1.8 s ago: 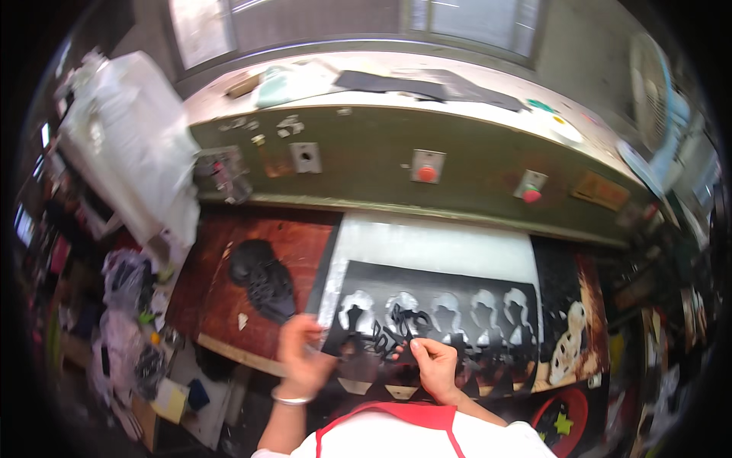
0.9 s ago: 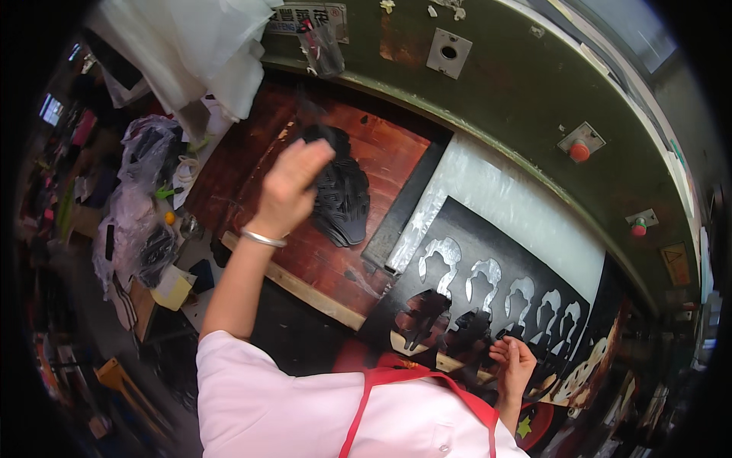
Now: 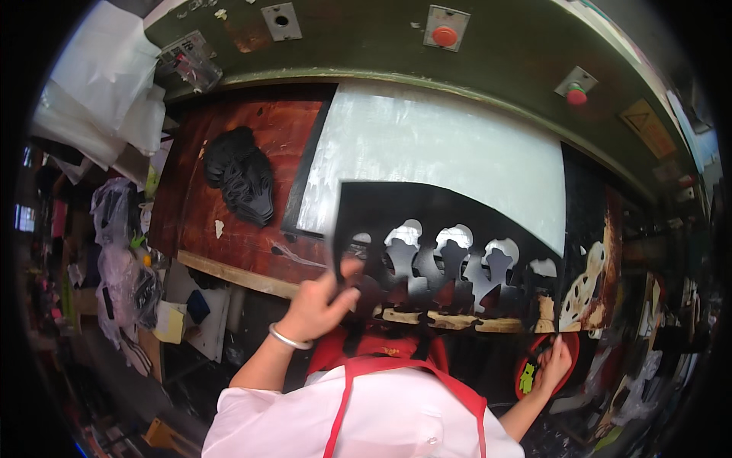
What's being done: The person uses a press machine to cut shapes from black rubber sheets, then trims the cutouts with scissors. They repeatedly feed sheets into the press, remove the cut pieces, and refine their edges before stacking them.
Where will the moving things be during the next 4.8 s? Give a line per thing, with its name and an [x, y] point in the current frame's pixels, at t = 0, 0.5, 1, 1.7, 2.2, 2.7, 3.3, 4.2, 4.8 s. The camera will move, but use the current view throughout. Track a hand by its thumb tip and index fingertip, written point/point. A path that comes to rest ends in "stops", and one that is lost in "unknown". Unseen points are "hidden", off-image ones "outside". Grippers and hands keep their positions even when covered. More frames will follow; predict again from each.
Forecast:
black rubber sheet with punched holes: [452, 258] [483, 425] outside outside outside [183, 434] [218, 426] hidden hidden
left hand: [353, 295]/[354, 266] [449, 413]/[459, 402] outside outside outside outside [389, 452]/[388, 448] [421, 399]/[428, 385] [424, 395]/[427, 384]
right hand: [558, 339]/[550, 342] outside outside outside outside [145, 377]/[138, 367] [256, 413]/[256, 410] outside outside

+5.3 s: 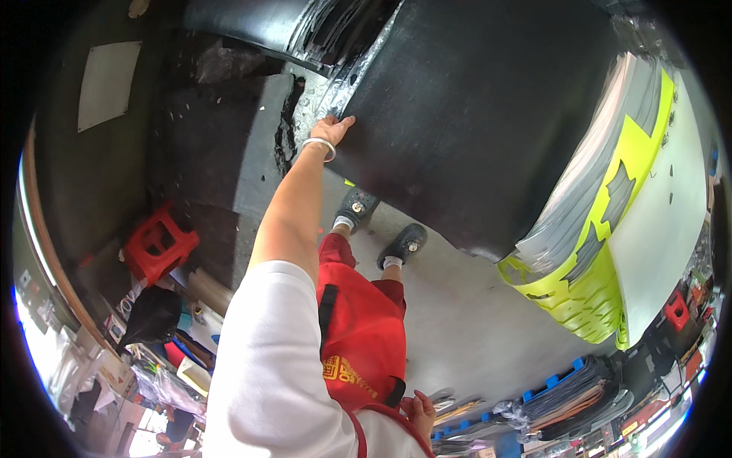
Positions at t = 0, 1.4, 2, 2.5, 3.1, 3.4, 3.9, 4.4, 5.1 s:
uncut black rubber sheet: [475, 114] [193, 435] [109, 384] hidden [49, 185] [30, 205] [42, 199] [41, 190] [41, 183]
left hand: [355, 116]/[337, 124] [215, 457]/[212, 452] [123, 419]/[118, 408] unknown
right hand: [416, 398]/[414, 391] [322, 436]/[300, 425] [155, 358]/[157, 349] [30, 272]/[31, 265] [44, 160]/[52, 137] unknown

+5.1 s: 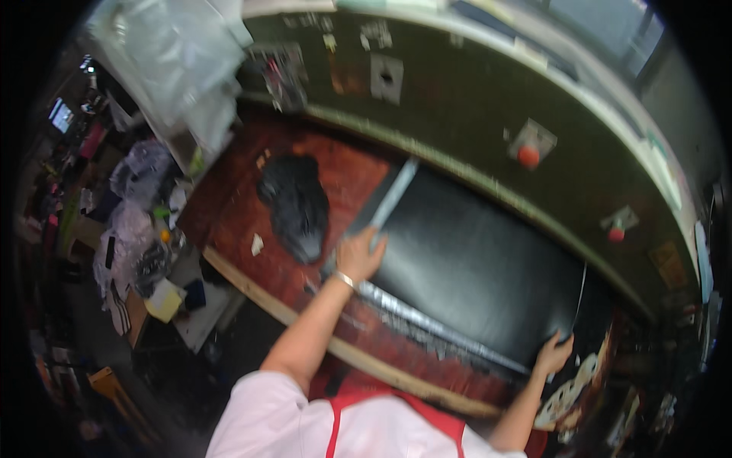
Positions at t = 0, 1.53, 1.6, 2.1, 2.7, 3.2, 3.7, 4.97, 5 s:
long gray sandpaper strip: hidden [480, 123] [476, 188] [335, 322] [329, 290] [350, 308] [344, 305] [373, 304] [372, 302]
green-handled scissors: hidden [672, 154] [672, 154] [643, 132] [660, 183] [458, 355] [453, 355] [443, 356] [443, 357]
left hand: [384, 240]/[375, 228] [434, 56]/[456, 44] [414, 140]/[435, 130] [321, 320]/[316, 318] [314, 286]/[306, 279] [336, 302]/[327, 295] [338, 291]/[335, 274] [355, 288]/[347, 286] [354, 286]/[346, 283]
right hand: [560, 331]/[573, 334] [678, 206]/[682, 200] [673, 173]/[678, 165] [653, 138]/[655, 139] [653, 190]/[663, 172] [455, 368]/[463, 346] [448, 367]/[456, 348] [436, 370]/[445, 351] [437, 370]/[446, 351]

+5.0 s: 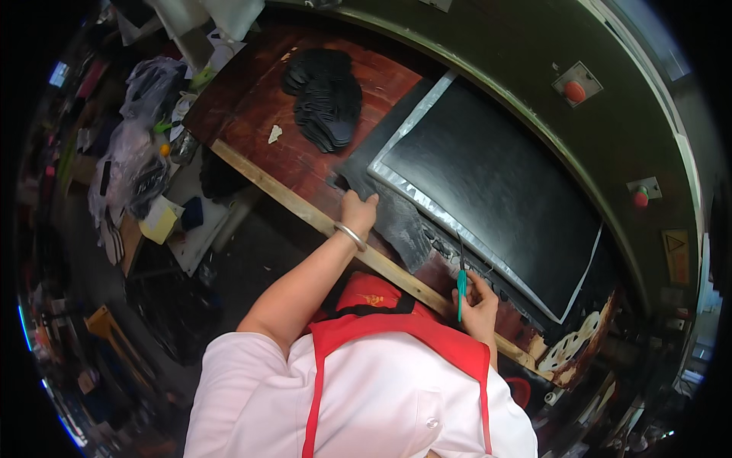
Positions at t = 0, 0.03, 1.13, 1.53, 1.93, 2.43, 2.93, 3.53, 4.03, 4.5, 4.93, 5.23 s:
long gray sandpaper strip: [389, 218] [387, 215] [345, 164] [421, 190] [423, 197] [418, 195] [420, 198] [419, 195] [398, 196] outside hidden hidden
green-handled scissors: [462, 278] [462, 279] [460, 281] [440, 264] [435, 254] [437, 250] [448, 242] [451, 230] [469, 230] [505, 281] [627, 264] hidden
left hand: [371, 197]/[362, 195] [371, 195]/[362, 192] [349, 161]/[354, 153] [402, 178]/[407, 169] [406, 198]/[406, 192] [420, 209]/[415, 221] [418, 216]/[415, 223] [420, 212]/[417, 221] [408, 213]/[407, 213] outside [525, 151]/[528, 130] [467, 217]/[471, 190]
right hand: [452, 294]/[462, 274] [453, 294]/[464, 274] [437, 301]/[447, 268] [423, 263]/[417, 252] [427, 241]/[409, 250] [426, 238]/[410, 249] [430, 230]/[421, 241] [428, 223]/[426, 239] [449, 216]/[435, 230] [481, 280]/[502, 274] [608, 276]/[626, 271] unknown

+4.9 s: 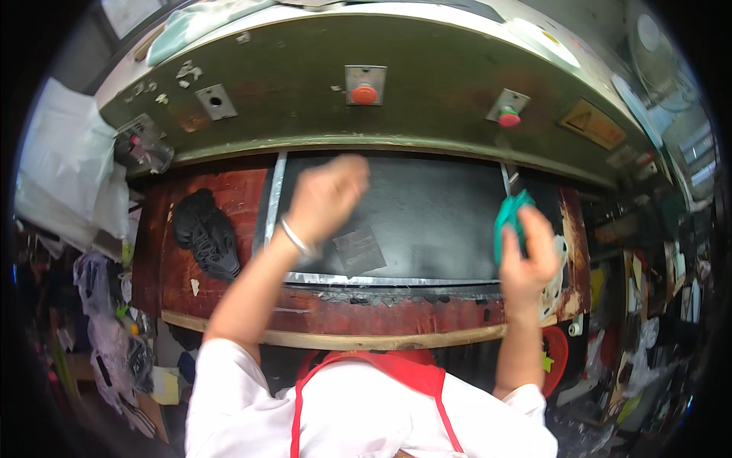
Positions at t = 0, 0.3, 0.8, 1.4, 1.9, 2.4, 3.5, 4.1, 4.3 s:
small gray sandpaper square: [359, 251] [369, 255] [239, 294] [252, 292] [256, 292] [264, 286] [297, 281] stops
green-handled scissors: [511, 208] outside [400, 18] hidden hidden hidden hidden hidden hidden
left hand: [358, 183]/[352, 161] [367, 258]/[353, 236] [242, 302]/[229, 293] [251, 288]/[246, 279] [254, 286]/[249, 278] [265, 290]/[254, 275] [299, 285]/[298, 281] [292, 295]/[292, 293] [303, 291]/[306, 288]
right hand: [510, 226]/[524, 208] outside [289, 268]/[267, 249] [288, 274]/[286, 268] [282, 270]/[278, 265] [284, 267]/[275, 261] [279, 265]/[279, 259] stops

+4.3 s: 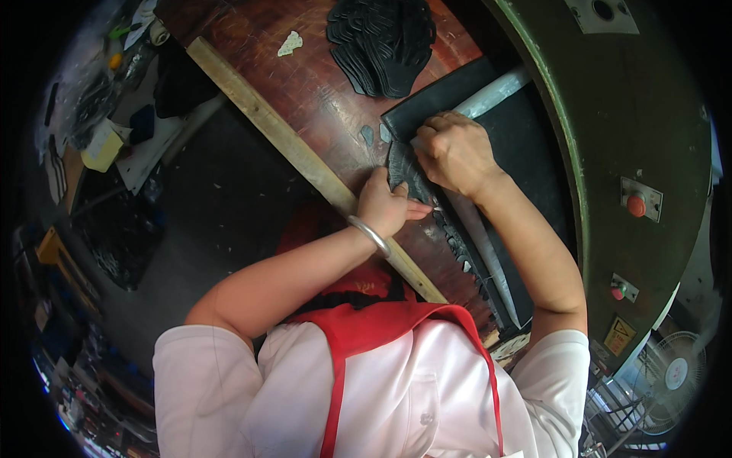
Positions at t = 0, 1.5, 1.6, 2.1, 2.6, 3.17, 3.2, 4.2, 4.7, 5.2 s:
uncut black rubber sheet: [528, 183] [528, 183] [528, 183] [528, 183] [528, 183] [528, 183] [528, 183] [528, 183] [524, 211] [550, 215]
small gray sandpaper square: [406, 172] [422, 181] [424, 181] [435, 180] [430, 173] [423, 187] stops
left hand: [406, 185]/[406, 179] [436, 193]/[431, 206] [440, 193]/[435, 208] [455, 191]/[452, 203] [437, 177]/[435, 193] [411, 159]/[408, 156] [410, 160]/[407, 156] [430, 147]/[421, 134] [512, 108]/[504, 112] [575, 99]/[572, 109]
right hand: [425, 147]/[431, 144] [428, 146]/[433, 143] [428, 146]/[433, 144] [432, 138]/[437, 138] [430, 132]/[435, 130] [426, 145]/[431, 141] [425, 147]/[430, 142] [500, 294]/[516, 292] [506, 284]/[528, 290] [534, 297]/[537, 293]

